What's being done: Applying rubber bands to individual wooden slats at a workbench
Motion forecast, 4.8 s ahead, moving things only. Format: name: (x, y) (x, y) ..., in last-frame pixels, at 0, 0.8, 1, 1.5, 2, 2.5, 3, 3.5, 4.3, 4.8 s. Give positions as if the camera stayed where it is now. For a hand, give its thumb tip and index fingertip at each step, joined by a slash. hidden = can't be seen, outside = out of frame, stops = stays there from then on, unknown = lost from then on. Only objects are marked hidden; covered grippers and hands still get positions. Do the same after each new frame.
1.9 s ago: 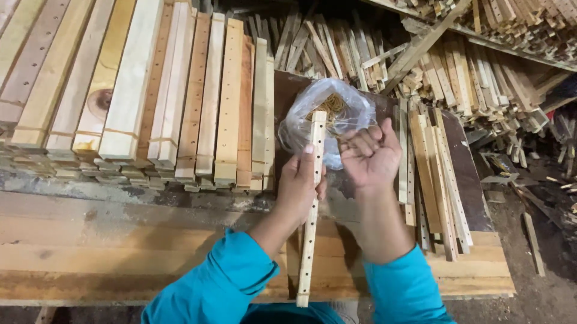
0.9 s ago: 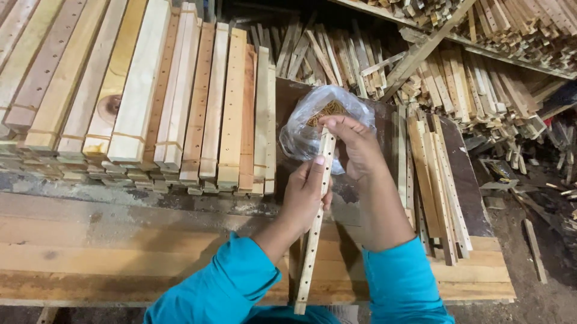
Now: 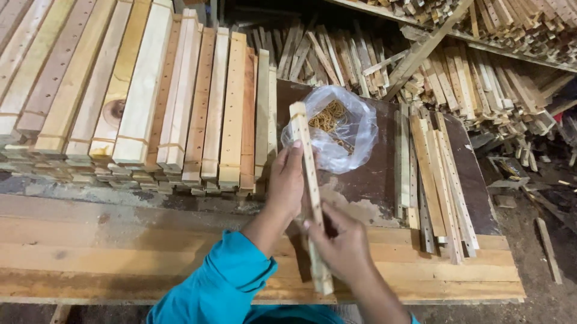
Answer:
banded pair of pale drilled slats: (312, 196) (271, 127) stops
greenish-grey drilled wooden slat: (404, 157) (404, 157) (404, 157) (404, 157) (404, 157) (413, 169) (376, 189) (369, 190) (369, 186) (373, 178)
orange-tan drilled wooden slat: (427, 176) (427, 176) (427, 176) (427, 176) (427, 176) (427, 176) (427, 176) (426, 176) (382, 171) (384, 177)
left hand: (298, 144)/(312, 150) (293, 208)/(289, 189) (291, 207)/(288, 190) (294, 205)/(291, 192) (321, 227)/(324, 222) (385, 236)/(381, 228) (377, 221)/(371, 214) (372, 215)/(361, 203) (374, 209)/(370, 198) (375, 209)/(377, 200)
right hand: (310, 218)/(309, 202) (275, 106)/(275, 103) (269, 51)/(269, 44) (269, 50)/(273, 41) (392, 171)/(405, 183) (413, 212)/(417, 210) (422, 233)/(427, 231) (427, 225)/(440, 221) (376, 248)/(384, 234) (382, 247)/(371, 239)

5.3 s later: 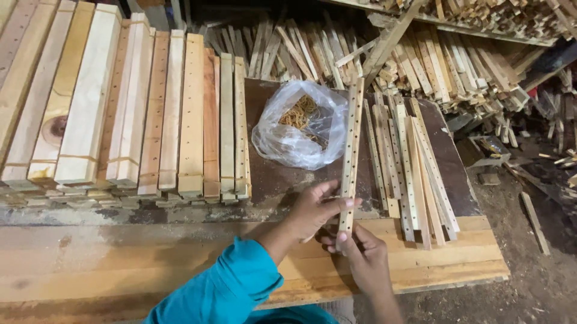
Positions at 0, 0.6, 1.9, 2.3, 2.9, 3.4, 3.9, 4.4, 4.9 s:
greenish-grey drilled wooden slat: (347, 164) (278, 162) (270, 168) (270, 169) (271, 171) (277, 173) (279, 174) stops
orange-tan drilled wooden slat: (353, 164) (284, 162) (272, 165) (273, 167) (271, 169) (279, 172) stops
handful of tan rubber bands: hidden hidden hidden hidden (289, 117) (343, 121) (487, 220) (471, 242) (462, 236)
left hand: (351, 200)/(349, 185) (297, 159)/(297, 171) (292, 164)/(284, 160) (291, 167)/(264, 160) (290, 169)/(261, 161) (296, 168)/(277, 158) (297, 170)/(287, 156) (296, 169)/(290, 155) (299, 172)/(293, 158)
right hand: (340, 233)/(330, 229) (315, 152)/(315, 136) (300, 129)/(295, 118) (289, 143)/(282, 128) (291, 123)/(293, 116) (359, 89)/(355, 109) (491, 208)/(483, 212) (466, 233)/(470, 229) (471, 246)/(468, 225)

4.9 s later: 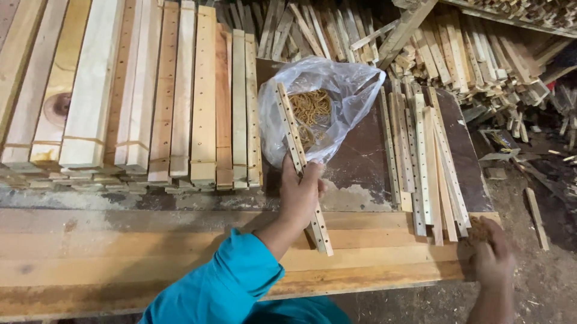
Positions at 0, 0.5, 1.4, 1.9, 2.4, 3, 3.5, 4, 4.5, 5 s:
greenish-grey drilled wooden slat: (299, 168) (298, 170) (300, 169) (297, 164) (304, 187) (280, 217) (278, 217) (282, 219) (284, 218) (288, 225)
orange-tan drilled wooden slat: (305, 168) (304, 170) (306, 168) (304, 165) (312, 188) (286, 218) (286, 217) (289, 219) (291, 219) (295, 226)
left hand: (316, 164)/(308, 149) (312, 160)/(304, 153) (303, 157)/(308, 157) (303, 156)/(296, 149) (311, 169)/(304, 160) (289, 199)/(292, 203) (289, 199)/(293, 204) (294, 204)/(301, 206) (296, 208)/(303, 202) (301, 203)/(306, 206)
right hand: (485, 246)/(482, 223) (520, 239)/(507, 224) (503, 227)/(515, 222) (403, 170)/(400, 170) (333, 154)/(333, 151) (329, 137)/(323, 131) (316, 123)/(317, 116) (312, 127)/(294, 120) (308, 113)/(301, 122) (298, 132)/(295, 132)

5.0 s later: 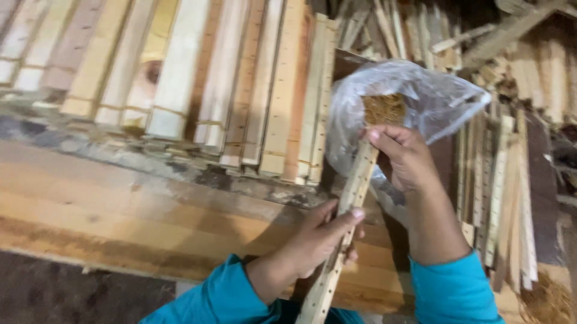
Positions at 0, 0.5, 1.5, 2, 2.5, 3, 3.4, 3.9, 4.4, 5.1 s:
greenish-grey drilled wooden slat: (338, 230) (351, 212) (353, 201) (336, 216) (335, 223) (328, 220) (331, 226) (325, 222) (331, 231) (337, 238)
orange-tan drilled wooden slat: (346, 233) (360, 211) (361, 199) (344, 217) (342, 225) (335, 223) (339, 228) (334, 224) (340, 234) (343, 242)
left hand: (361, 212)/(362, 214) (362, 202)/(359, 224) (359, 201)/(357, 219) (356, 203)/(350, 217) (355, 196)/(354, 216) (347, 194)/(352, 209) (352, 196)/(351, 211) (346, 194)/(348, 212) (356, 206)/(354, 222) (355, 217)/(359, 235)
right hand: (368, 134)/(364, 133) (374, 133)/(368, 136) (392, 131)/(397, 120) (373, 132)/(365, 128) (359, 141)/(360, 133) (398, 119)/(395, 107) (351, 136)/(351, 120) (390, 136)/(400, 165) (403, 149)/(408, 125) (381, 152)/(373, 135)

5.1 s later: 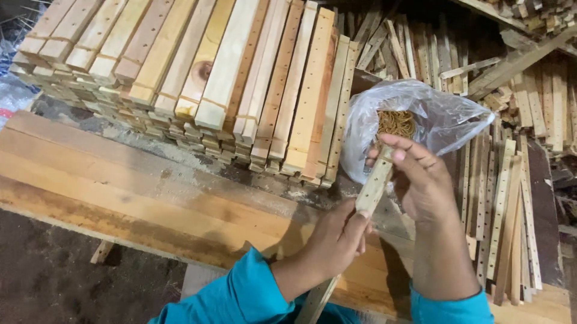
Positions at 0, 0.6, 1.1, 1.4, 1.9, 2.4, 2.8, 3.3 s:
greenish-grey drilled wooden slat: (347, 234) (414, 225) (375, 197) (381, 186) (371, 191) (370, 216) (368, 229) (369, 230)
orange-tan drilled wooden slat: (352, 238) (415, 229) (371, 200) (373, 187) (363, 191) (364, 215) (361, 228) (362, 229)
left hand: (365, 214)/(367, 232) (371, 248)/(380, 228) (397, 177)/(387, 164) (376, 127)/(402, 144) (364, 128)/(382, 140) (372, 140)/(386, 160) (389, 151)/(388, 174) (379, 147)/(389, 166)
right hand: (392, 157)/(385, 142) (508, 176)/(505, 172) (429, 253)/(420, 250) (369, 274)/(358, 266) (394, 201)/(392, 208) (413, 140)/(416, 136) (437, 131)/(430, 124) (427, 136)/(416, 113)

